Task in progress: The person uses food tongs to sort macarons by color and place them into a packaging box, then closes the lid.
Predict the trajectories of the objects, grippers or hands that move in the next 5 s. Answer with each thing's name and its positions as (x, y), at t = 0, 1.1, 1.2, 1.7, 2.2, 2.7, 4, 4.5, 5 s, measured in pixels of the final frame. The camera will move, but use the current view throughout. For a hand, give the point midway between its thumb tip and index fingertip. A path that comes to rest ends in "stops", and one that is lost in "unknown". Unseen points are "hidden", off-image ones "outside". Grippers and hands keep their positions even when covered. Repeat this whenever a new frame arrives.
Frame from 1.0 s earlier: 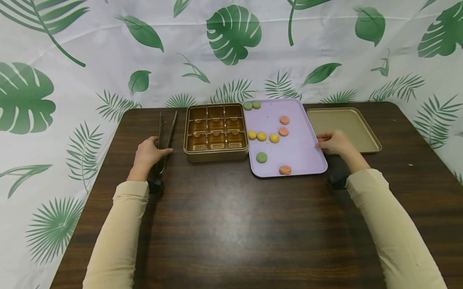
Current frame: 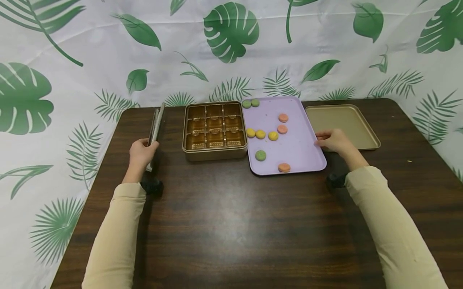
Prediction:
metal food tongs: (156, 131) (218, 127) (224, 130) (239, 154) (251, 168) (253, 169) (237, 143) (204, 125) (176, 124)
pink macaron: (284, 168) (284, 168) (284, 168) (284, 168) (284, 168) (284, 168) (267, 131) (231, 107) (200, 105)
left hand: (156, 141) (208, 139) (213, 143) (227, 161) (239, 171) (244, 173) (224, 151) (192, 137) (169, 135)

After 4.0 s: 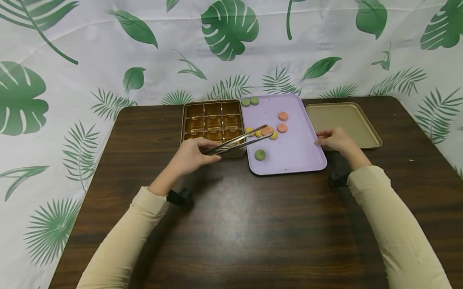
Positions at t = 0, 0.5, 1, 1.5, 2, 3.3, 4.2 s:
metal food tongs: (236, 143) (202, 125) (173, 124) (171, 126) (173, 125) (247, 118) (257, 127)
pink macaron: (267, 131) (230, 106) (198, 104) (193, 108) (197, 121) stops
left hand: (222, 152) (190, 137) (166, 135) (162, 136) (167, 135) (236, 125) (251, 130)

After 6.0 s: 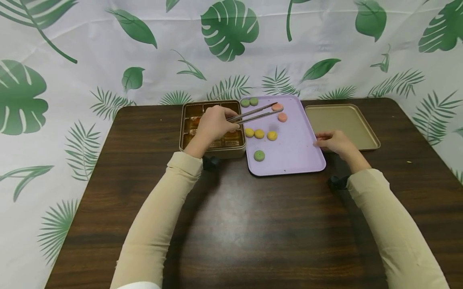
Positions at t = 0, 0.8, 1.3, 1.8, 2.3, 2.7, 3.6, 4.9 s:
metal food tongs: (250, 116) (196, 113) (173, 129) (168, 136) (171, 134) (185, 124) (243, 110) (257, 119)
pink macaron: (277, 107) (221, 98) (199, 115) (196, 122) (196, 132) stops
left hand: (241, 122) (184, 123) (162, 138) (158, 144) (160, 143) (176, 133) (232, 116) (253, 121)

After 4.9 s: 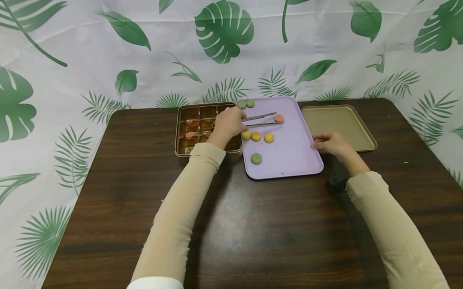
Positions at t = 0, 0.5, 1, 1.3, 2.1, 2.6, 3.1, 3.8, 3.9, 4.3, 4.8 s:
metal food tongs: (253, 121) (255, 124) (257, 122) (258, 115) (205, 111) (158, 131) (153, 149) (155, 151) (157, 150) (173, 140) (203, 115)
pink macaron: (279, 119) (279, 120) (283, 117) (286, 108) (237, 95) (191, 114) (189, 135) (192, 150) stops
left hand: (250, 123) (252, 124) (252, 124) (251, 119) (188, 123) (143, 143) (140, 158) (142, 160) (144, 158) (161, 148) (190, 125)

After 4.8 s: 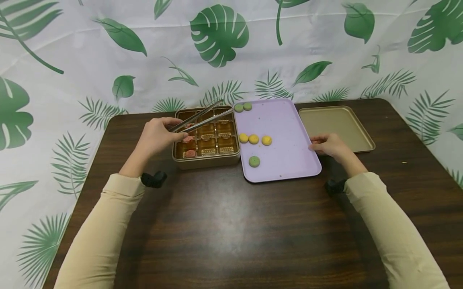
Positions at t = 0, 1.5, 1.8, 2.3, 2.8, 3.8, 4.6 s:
metal food tongs: (200, 119) (225, 106) (226, 104) (227, 102) (229, 102) (234, 98) (202, 98)
green macaron: (239, 108) (239, 108) (239, 108) (239, 108) (245, 104) (259, 94) (230, 87)
left hand: (187, 128) (219, 109) (222, 106) (222, 101) (223, 101) (227, 100) (189, 106)

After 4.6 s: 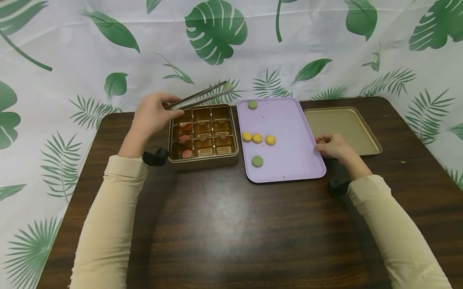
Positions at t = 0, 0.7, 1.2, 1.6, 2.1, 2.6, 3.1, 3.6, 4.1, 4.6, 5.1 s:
metal food tongs: (198, 97) (176, 120) (178, 123) (193, 116) (217, 110) (228, 106) (231, 107) (233, 108) (236, 111) (238, 112) (242, 101)
green macaron: (228, 87) (203, 110) (204, 121) stops
green macaron: (252, 105) (252, 105) (252, 105) (252, 105) (252, 105) (252, 105) (252, 105) (252, 105) (259, 110) (261, 112) (267, 97)
left hand: (185, 106) (163, 128) (166, 130) (180, 124) (207, 115) (222, 110) (227, 110) (229, 112) (234, 112) (235, 114) (234, 103)

